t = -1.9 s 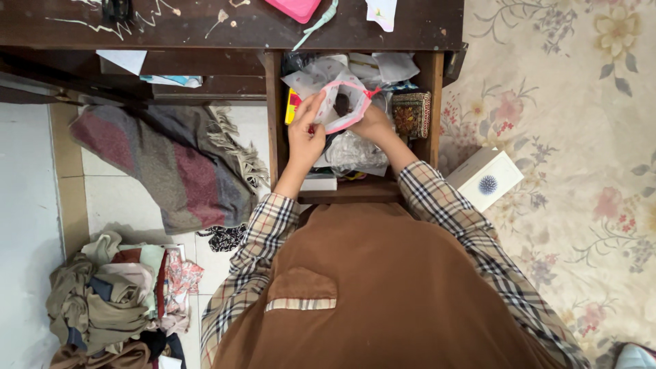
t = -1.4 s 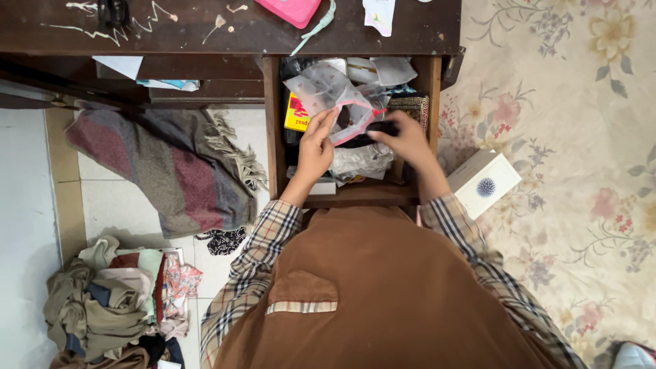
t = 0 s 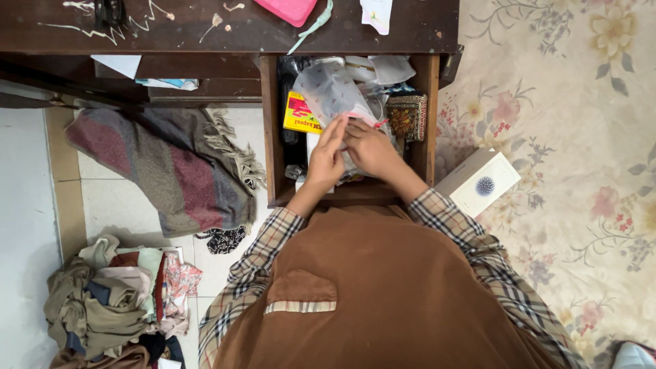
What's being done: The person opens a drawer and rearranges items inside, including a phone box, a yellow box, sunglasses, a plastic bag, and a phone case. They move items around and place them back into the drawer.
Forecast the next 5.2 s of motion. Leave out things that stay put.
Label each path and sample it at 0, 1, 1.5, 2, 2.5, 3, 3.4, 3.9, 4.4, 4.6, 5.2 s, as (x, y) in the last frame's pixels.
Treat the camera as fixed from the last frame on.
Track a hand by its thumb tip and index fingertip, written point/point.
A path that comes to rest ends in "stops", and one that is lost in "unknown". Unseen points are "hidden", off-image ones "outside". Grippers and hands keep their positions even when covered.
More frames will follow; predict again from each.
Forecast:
translucent pouch with red drawstring: (332, 98) (336, 96) (335, 95) (333, 95) (332, 94) (345, 133) (341, 137) (341, 137) (349, 136) (347, 139) (355, 143)
round sunglasses in clear sleeve: hidden (401, 118) (377, 156) (368, 127) hidden hidden hidden hidden hidden hidden hidden
dark-framed glasses in clear sleeve: hidden hidden hidden hidden hidden (298, 66) (308, 59) (319, 66) (369, 103) (393, 131) (406, 132)
yellow and red box: (301, 114) (301, 114) (301, 114) (301, 114) (301, 114) (301, 114) (293, 96) (298, 105) (308, 108) stops
left hand: (333, 153)/(346, 117) (329, 140)/(335, 102) (335, 145)/(341, 102) (339, 151)/(355, 122) (336, 155)/(353, 127) (338, 156)/(354, 150) (334, 132)/(323, 110) (340, 140)/(331, 116) (346, 156)/(342, 136) (340, 162)/(342, 144) (357, 156)/(355, 151)
right hand: (351, 149)/(345, 139) (402, 138)/(407, 134) (392, 158)/(388, 165) (357, 139)/(363, 125) (357, 124)/(359, 123) (356, 88)/(361, 86) (307, 68)/(320, 54) (315, 81)/(325, 67) (379, 113)/(380, 97) (390, 137)/(398, 126) (409, 132)/(417, 128)

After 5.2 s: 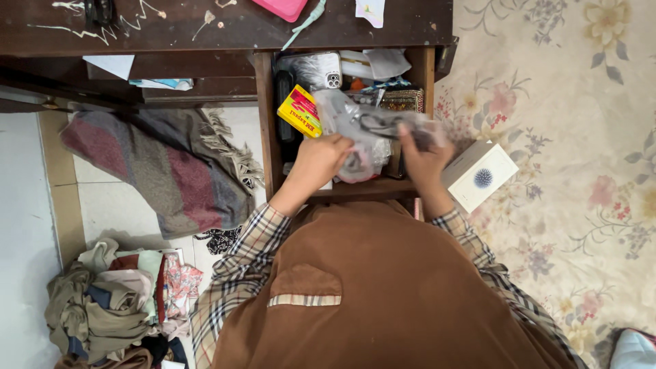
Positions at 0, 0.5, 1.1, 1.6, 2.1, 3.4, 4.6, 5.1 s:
translucent pouch with red drawstring: (346, 138) (364, 127) (358, 134) (345, 121) (345, 124) (354, 108) (342, 117) (348, 126)
dark-framed glasses in clear sleeve: (398, 127) (418, 132) (359, 129) hidden hidden hidden hidden hidden
left hand: (350, 152)/(348, 147) (356, 108)/(357, 97) (357, 115)/(356, 103) (361, 144)/(364, 136) (339, 130)/(337, 121) (282, 99)/(291, 119) (363, 124)/(367, 115) (341, 101)/(359, 100)
right hand: (401, 127)/(409, 123) (433, 134)/(443, 129) (363, 151)/(360, 123) (361, 148)/(363, 146) (375, 143)/(388, 122) (435, 82)/(424, 93) (356, 111)/(363, 113) (352, 112)/(351, 89)

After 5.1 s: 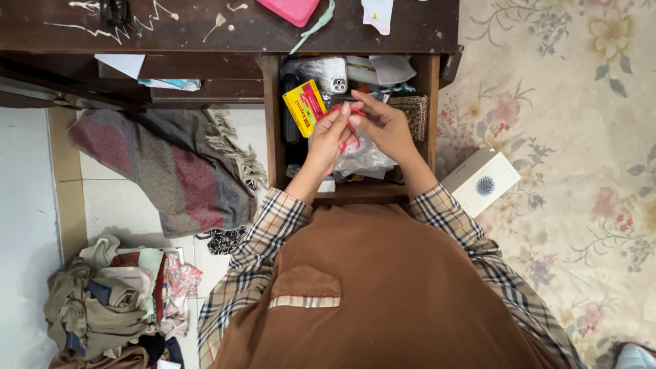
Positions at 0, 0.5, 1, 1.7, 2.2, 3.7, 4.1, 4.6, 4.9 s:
translucent pouch with red drawstring: (351, 131) (353, 120) (358, 115) (355, 117) (357, 117) (360, 122) (357, 122) (359, 121) (363, 115)
left hand: (344, 107)/(362, 107) (354, 115)/(358, 109) (360, 133)/(367, 125) (353, 123)/(359, 116) (357, 123)/(362, 117) (348, 106)/(355, 123) (378, 128)/(373, 135) (365, 114)/(363, 134) (365, 113)/(371, 112)
right hand: (355, 118)/(355, 95) (368, 136)/(363, 132) (358, 130)/(364, 113) (366, 128)/(379, 119) (374, 116)/(385, 106) (410, 83)/(417, 84) (369, 105)/(374, 86) (377, 121)/(375, 112) (384, 131)/(382, 126)

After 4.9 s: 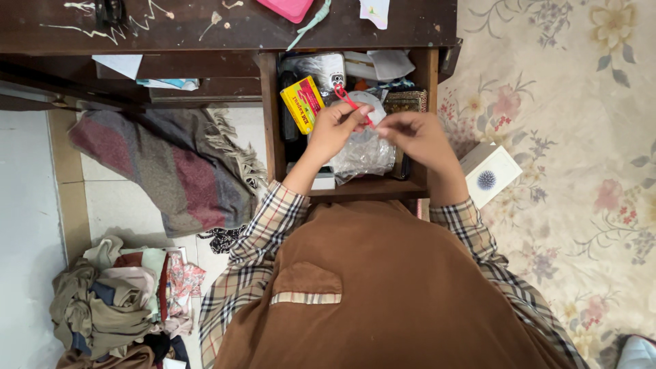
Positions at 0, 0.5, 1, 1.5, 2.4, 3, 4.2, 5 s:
translucent pouch with red drawstring: (362, 113) (359, 113) (359, 112) (359, 115) (354, 123) (353, 136) (517, 234) (529, 227)
left hand: (363, 110)/(370, 110) (371, 124)/(374, 116) (369, 121)/(372, 110) (358, 115)/(363, 108) (351, 121)/(346, 121) (349, 138)/(332, 123) (549, 258)/(558, 225) (530, 229)/(558, 215)
right hand: (382, 128)/(380, 123) (367, 126)/(373, 121) (367, 116)/(368, 102) (377, 110)/(383, 107) (368, 113)/(371, 109) (354, 135)/(373, 115) (547, 261)/(551, 257) (544, 223)/(569, 215)

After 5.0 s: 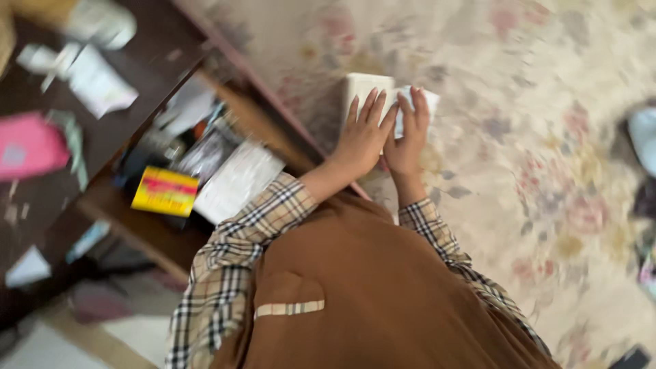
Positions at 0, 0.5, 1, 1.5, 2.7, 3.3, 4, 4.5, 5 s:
translucent pouch with red drawstring: (415, 111) (396, 134) stops
yellow and red box: (165, 192) (158, 181) (175, 176) (172, 199) (349, 139) (355, 142) (318, 156) stops
white jewelry card in clear plastic: (242, 181) (242, 181) (242, 181) (242, 181) (242, 181) (242, 181) (250, 188) (221, 180) (216, 171)
left hand: (381, 137)/(392, 105) (154, 220)/(137, 205) (150, 208)/(121, 210) (127, 218)/(113, 209) (327, 144)/(305, 109) (338, 137)/(329, 114) (212, 222)/(185, 206) (166, 211)/(142, 207) (171, 197)/(163, 199)
right hand: (388, 121)/(399, 99) (176, 193)/(165, 180) (155, 197)/(158, 177) (167, 253)/(98, 205) (349, 132)/(361, 110) (368, 121)/(386, 111) (236, 213)/(197, 190) (186, 185)/(190, 175) (189, 159)/(190, 158)

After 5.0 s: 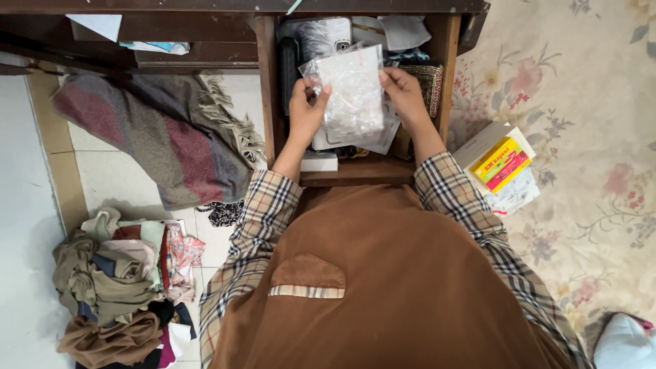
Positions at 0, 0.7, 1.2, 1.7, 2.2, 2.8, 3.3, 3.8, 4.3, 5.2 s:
white jewelry card in clear plastic: (350, 96) (353, 88) (349, 99) (373, 86) (378, 94) (395, 79) (371, 92) (366, 92) (432, 115) (497, 190)
left hand: (328, 87)/(316, 82) (288, 88)/(332, 81) (315, 85)/(334, 88) (368, 120)/(342, 70) (314, 82)/(307, 71) (278, 78)/(297, 79) (372, 129)/(356, 80) (337, 90)/(317, 73) (420, 114)/(408, 83) (502, 210)/(524, 184)
right hand: (381, 74)/(374, 72) (362, 113)/(358, 110) (359, 130)/(349, 94) (381, 91)/(369, 95) (392, 83)/(384, 78) (412, 78)/(409, 62) (385, 88)/(383, 75) (376, 89)/(378, 72) (448, 125)/(479, 102) (519, 213)/(549, 211)

